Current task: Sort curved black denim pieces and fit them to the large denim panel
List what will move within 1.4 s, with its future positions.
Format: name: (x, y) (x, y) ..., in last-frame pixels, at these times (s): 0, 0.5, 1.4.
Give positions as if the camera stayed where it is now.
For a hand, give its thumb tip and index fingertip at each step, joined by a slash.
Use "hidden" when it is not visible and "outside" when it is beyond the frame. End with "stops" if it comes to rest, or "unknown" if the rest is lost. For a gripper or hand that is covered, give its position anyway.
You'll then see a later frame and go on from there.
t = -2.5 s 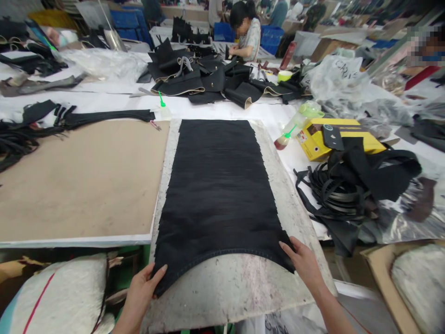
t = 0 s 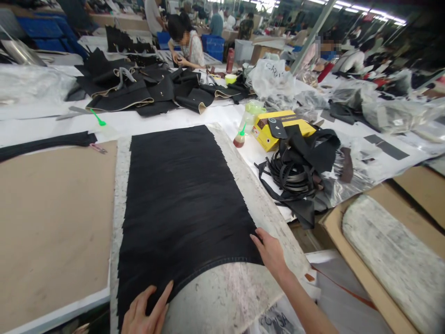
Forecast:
right hand: (253, 234)/(256, 239) (253, 234)/(255, 232) (253, 233)/(254, 229)

